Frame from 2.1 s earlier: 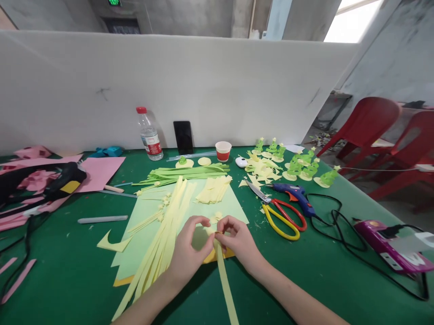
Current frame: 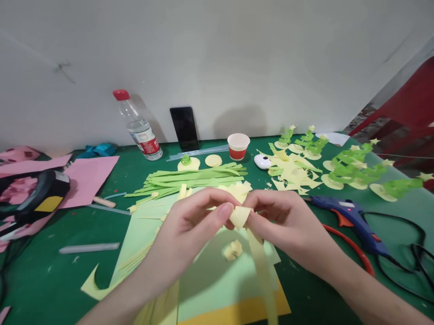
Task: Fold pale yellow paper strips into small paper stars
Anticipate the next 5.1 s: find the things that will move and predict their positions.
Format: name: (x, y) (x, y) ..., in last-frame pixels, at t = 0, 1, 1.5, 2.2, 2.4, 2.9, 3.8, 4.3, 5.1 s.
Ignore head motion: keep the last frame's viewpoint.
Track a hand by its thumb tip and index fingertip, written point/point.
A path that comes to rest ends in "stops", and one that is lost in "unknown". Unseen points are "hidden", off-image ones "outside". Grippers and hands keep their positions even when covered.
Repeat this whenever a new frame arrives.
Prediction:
pale yellow paper strip: (244, 221) (238, 218) (232, 216) (237, 219) (237, 221) (235, 224) (239, 222) (238, 227) (247, 242)
left hand: (229, 203)/(240, 217) (221, 220)/(241, 202) (239, 217)/(243, 215) (233, 218)/(241, 207) (235, 222)/(241, 218) (236, 218)/(243, 219) (246, 236)/(245, 218) (245, 229)/(238, 230) (247, 239)/(242, 228)
right hand: (241, 220)/(243, 236) (237, 216)/(246, 232) (236, 219)/(241, 237) (242, 220)/(247, 242) (244, 219)/(248, 241) (244, 219)/(246, 242) (247, 222)/(253, 241) (243, 225)/(247, 245) (238, 229)/(246, 254)

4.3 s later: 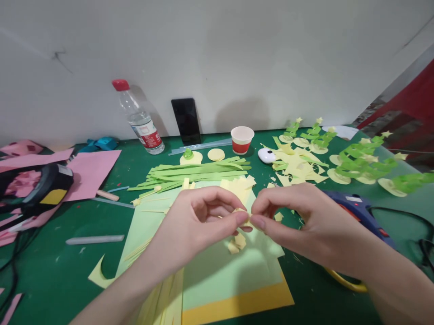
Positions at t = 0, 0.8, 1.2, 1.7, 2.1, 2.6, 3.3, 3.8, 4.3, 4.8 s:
pale yellow paper strip: (245, 219) (256, 235) (248, 219) (254, 219) (260, 238) (255, 234) (246, 217) (244, 217) (246, 224) (251, 229)
left hand: (253, 222)/(246, 222) (255, 232)/(250, 221) (252, 222)/(250, 195) (232, 201)/(237, 228) (242, 212)/(234, 249) (234, 206)/(226, 244) (241, 204)/(240, 225) (234, 206)/(247, 233) (246, 214)/(244, 226) (246, 216)/(247, 222)
right hand: (250, 218)/(255, 238) (245, 221)/(254, 247) (250, 210)/(267, 236) (249, 198)/(261, 225) (236, 210)/(262, 247) (236, 213)/(269, 239) (241, 208)/(268, 238) (242, 217)/(262, 243) (245, 225)/(274, 249) (250, 223)/(280, 248)

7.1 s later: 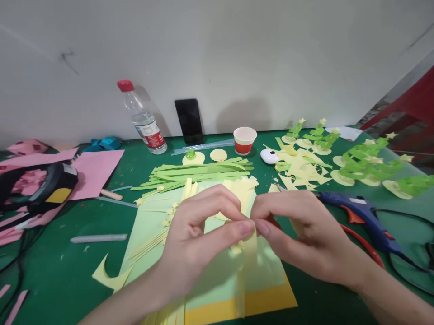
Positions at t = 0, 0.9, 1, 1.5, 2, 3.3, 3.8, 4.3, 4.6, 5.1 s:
pale yellow paper strip: (250, 246) (258, 230) (258, 234) (261, 235) (256, 234) (253, 231) (261, 230) (252, 221) (255, 224) (251, 213)
left hand: (251, 218)/(247, 247) (252, 219)/(239, 249) (253, 218)/(242, 247) (258, 223)/(239, 255) (251, 214)/(233, 248) (252, 211)/(251, 252) (256, 216)/(237, 254) (273, 230)/(243, 256) (260, 221)/(258, 267) (251, 208)/(256, 254)
right hand: (254, 221)/(274, 246) (250, 209)/(288, 237) (251, 210)/(289, 237) (258, 209)/(285, 243) (250, 211)/(285, 241) (251, 227)/(263, 260) (251, 212)/(277, 243) (248, 209)/(274, 244) (247, 204)/(273, 235) (264, 201)/(280, 238)

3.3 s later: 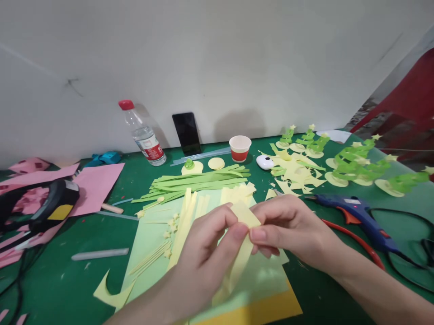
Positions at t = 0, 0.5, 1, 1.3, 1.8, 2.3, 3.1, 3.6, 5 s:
pale yellow paper strip: (247, 237) (255, 236) (247, 227) (250, 230) (244, 220) (265, 234) (230, 211) (234, 211) (239, 235)
left hand: (246, 218)/(247, 257) (250, 223)/(235, 259) (266, 235)/(241, 261) (254, 227)/(254, 271) (245, 216)/(252, 259) (250, 236)/(260, 253) (237, 210)/(236, 227) (245, 211)/(241, 231) (248, 216)/(250, 224)
right hand: (243, 233)/(257, 263) (244, 219)/(270, 247) (242, 216)/(268, 248) (241, 212)/(266, 239) (253, 209)/(271, 242) (263, 213)/(294, 240) (236, 235)/(267, 255) (235, 231)/(281, 256) (254, 213)/(260, 235)

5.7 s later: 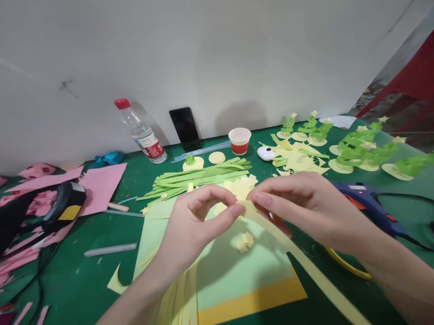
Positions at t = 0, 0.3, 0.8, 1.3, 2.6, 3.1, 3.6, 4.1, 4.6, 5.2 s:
pale yellow paper strip: (261, 221) (262, 219) (263, 225) (263, 225) (254, 222) (255, 223) (247, 224) (245, 201) (246, 201) (238, 225)
left hand: (244, 208)/(239, 216) (244, 202)/(243, 203) (260, 223)/(261, 203) (252, 220)/(263, 211) (243, 202)/(246, 216) (240, 198)/(245, 207) (242, 204)/(248, 223) (241, 202)/(242, 200) (243, 205)/(245, 215) (248, 208)/(249, 218)
right hand: (252, 199)/(263, 228) (245, 209)/(249, 223) (244, 230)/(256, 227) (249, 216)/(263, 232) (246, 216)/(252, 230) (243, 212)/(251, 221) (249, 211)/(255, 222) (251, 192)/(258, 203) (249, 195)/(253, 211) (250, 197)/(247, 217)

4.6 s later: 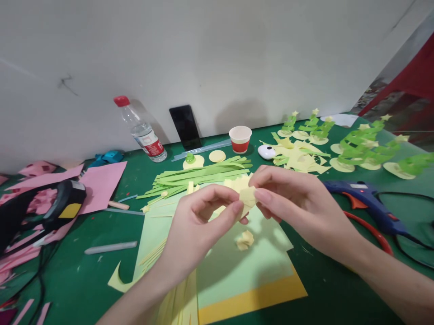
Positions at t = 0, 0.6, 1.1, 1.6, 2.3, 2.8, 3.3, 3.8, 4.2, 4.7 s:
pale yellow paper strip: (247, 199) (239, 224) (243, 225) (246, 211) (251, 229) (243, 233) (245, 225) (271, 182) (267, 185) (266, 189)
left hand: (244, 204)/(246, 213) (249, 207)/(251, 216) (251, 213)/(254, 230) (255, 214)/(256, 225) (251, 224)/(265, 225) (250, 211)/(251, 222) (247, 226)/(244, 226) (250, 218)/(247, 228) (235, 202)/(240, 235) (236, 203)/(242, 233)
right hand: (250, 193)/(254, 209) (251, 195)/(248, 215) (244, 202)/(248, 219) (248, 198)/(253, 216) (249, 193)/(250, 217) (244, 201)/(250, 223) (244, 226)/(238, 219) (245, 209)/(246, 223) (241, 212)/(244, 216) (241, 223)/(256, 218)

